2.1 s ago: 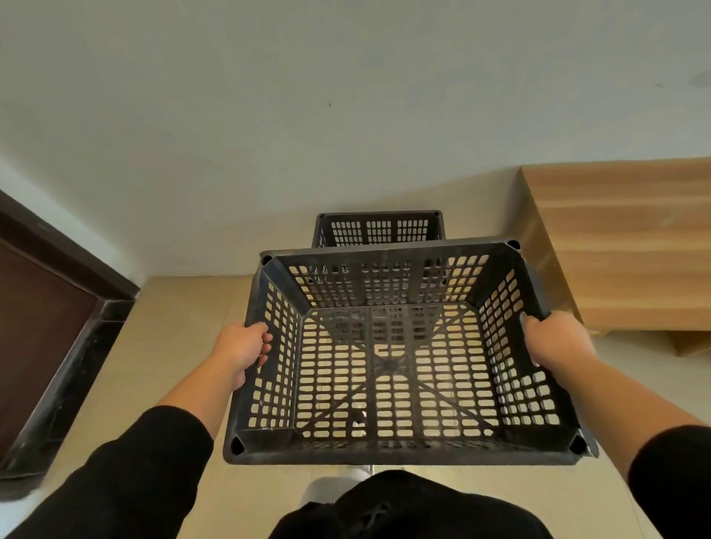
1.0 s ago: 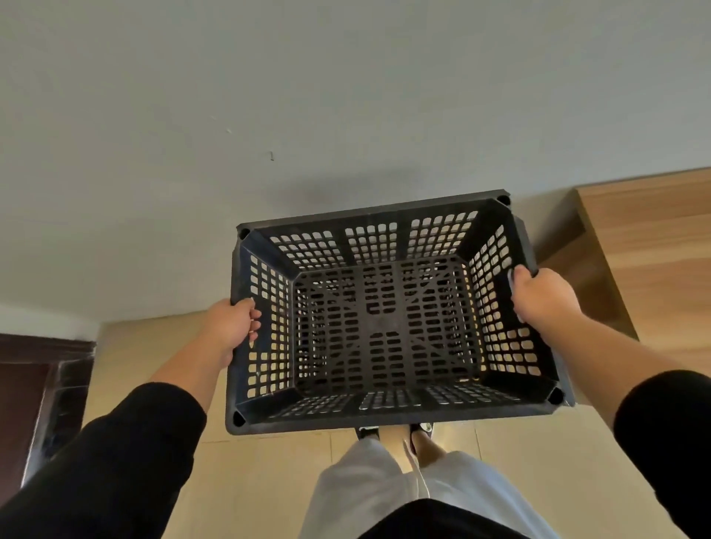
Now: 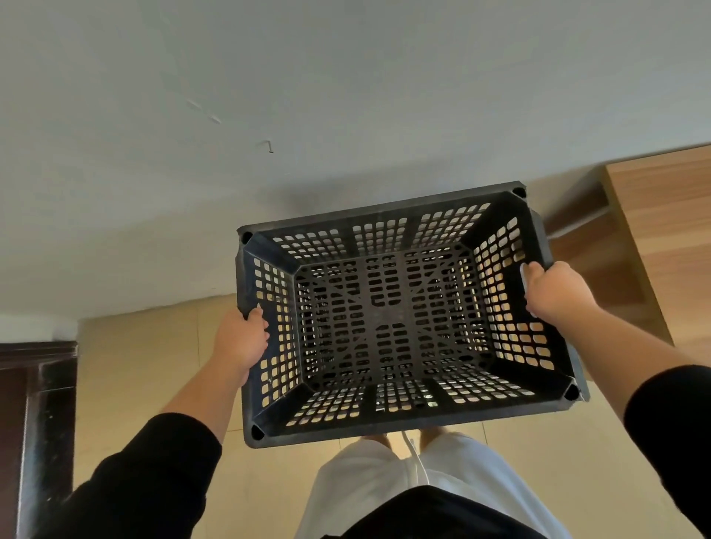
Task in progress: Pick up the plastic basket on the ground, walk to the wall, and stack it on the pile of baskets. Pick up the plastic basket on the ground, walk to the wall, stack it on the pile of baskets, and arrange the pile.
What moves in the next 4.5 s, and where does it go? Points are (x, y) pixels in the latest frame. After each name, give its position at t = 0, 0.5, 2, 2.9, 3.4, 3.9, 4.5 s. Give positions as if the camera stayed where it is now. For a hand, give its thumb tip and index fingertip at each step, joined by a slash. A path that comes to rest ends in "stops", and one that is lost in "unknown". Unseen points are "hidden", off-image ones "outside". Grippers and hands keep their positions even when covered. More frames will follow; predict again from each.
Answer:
black plastic basket: (394, 317) (393, 318) (382, 330) (382, 330) hidden hidden hidden
left hand: (255, 308)/(261, 315) (255, 306)/(260, 314) (439, 365)/(445, 341) outside outside outside unknown
right hand: (533, 264)/(542, 284) (534, 262)/(546, 273) (532, 429)/(559, 399) outside outside outside unknown

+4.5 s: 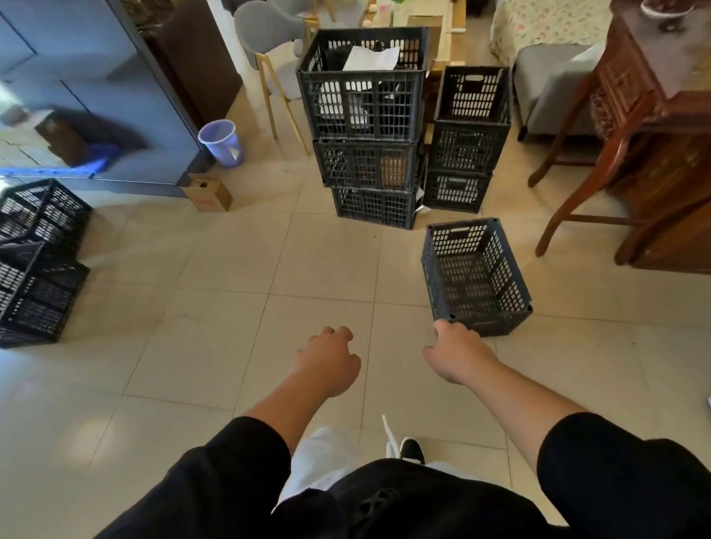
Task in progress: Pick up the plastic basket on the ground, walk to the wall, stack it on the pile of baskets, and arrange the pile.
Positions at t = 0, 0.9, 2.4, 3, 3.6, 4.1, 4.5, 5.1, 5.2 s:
black plastic basket: (475, 277) (475, 277) (475, 277) (469, 282) (478, 248) (472, 222) (483, 265) (517, 414) (528, 449)
left hand: (352, 352)/(349, 331) (387, 181)/(389, 179) (460, 217)/(462, 217) (468, 227)/(465, 230) (499, 178)/(492, 182) (525, 140)/(512, 145) (571, 178)/(552, 180) (702, 363)/(666, 352) outside/(705, 405)
right hand: (427, 345)/(436, 327) (469, 210)/(483, 216) (491, 294)/(492, 307) (495, 315)/(494, 320) (501, 291)/(497, 299) (473, 259)/(464, 270) (446, 313)/(436, 327) (428, 493)/(411, 500) (423, 525)/(405, 531)

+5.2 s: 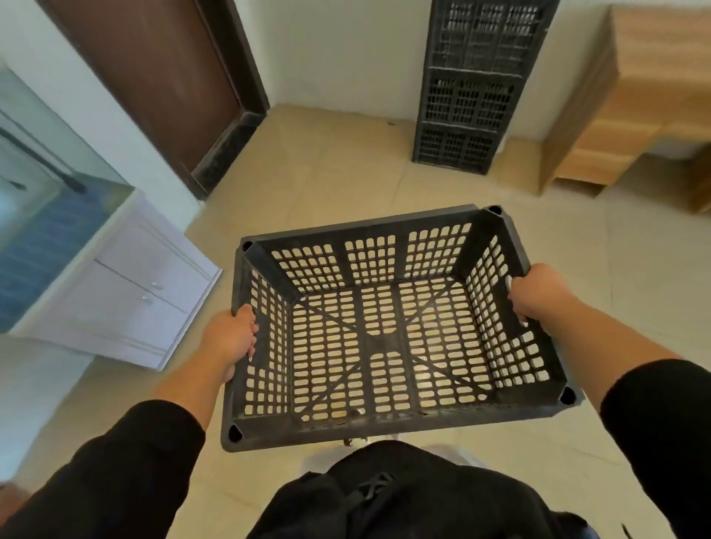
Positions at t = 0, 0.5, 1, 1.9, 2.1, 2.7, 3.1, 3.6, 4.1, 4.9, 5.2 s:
black plastic basket: (386, 330) (434, 201) (474, 88) outside outside outside outside outside stops
left hand: (248, 305)/(257, 324) (331, 153)/(334, 172) (379, 45)/(380, 66) outside outside outside outside outside outside stops
right hand: (513, 283)/(522, 284) (562, 196)/(570, 200) (594, 72)/(593, 78) outside outside outside outside outside outside stops

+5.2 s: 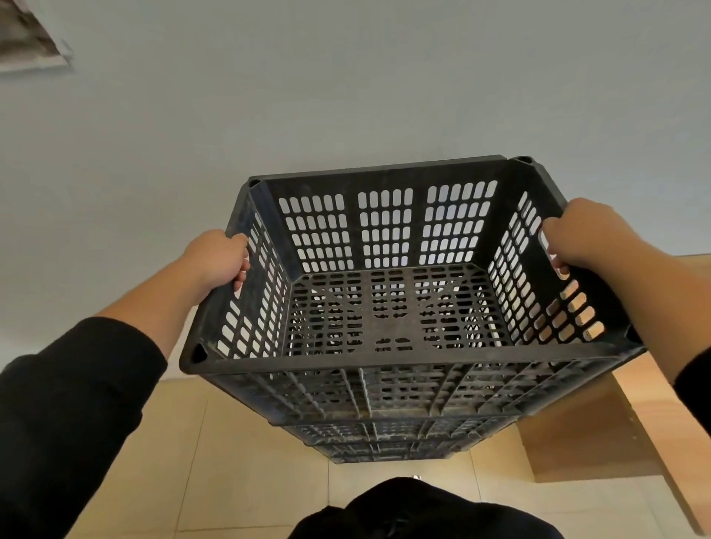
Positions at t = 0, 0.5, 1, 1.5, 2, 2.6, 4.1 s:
left hand: (240, 239)/(247, 261) (240, 241)/(249, 262) (240, 238)/(248, 265) (241, 239)/(245, 262) (309, 251)/(297, 221) (398, 296)/(376, 252) (293, 243)/(278, 204)
right hand: (555, 226)/(558, 249) (557, 234)/(566, 244) (558, 238)/(562, 248) (560, 224)/(564, 239) (479, 233)/(503, 208) (423, 288)/(431, 268) (502, 234)/(527, 178)

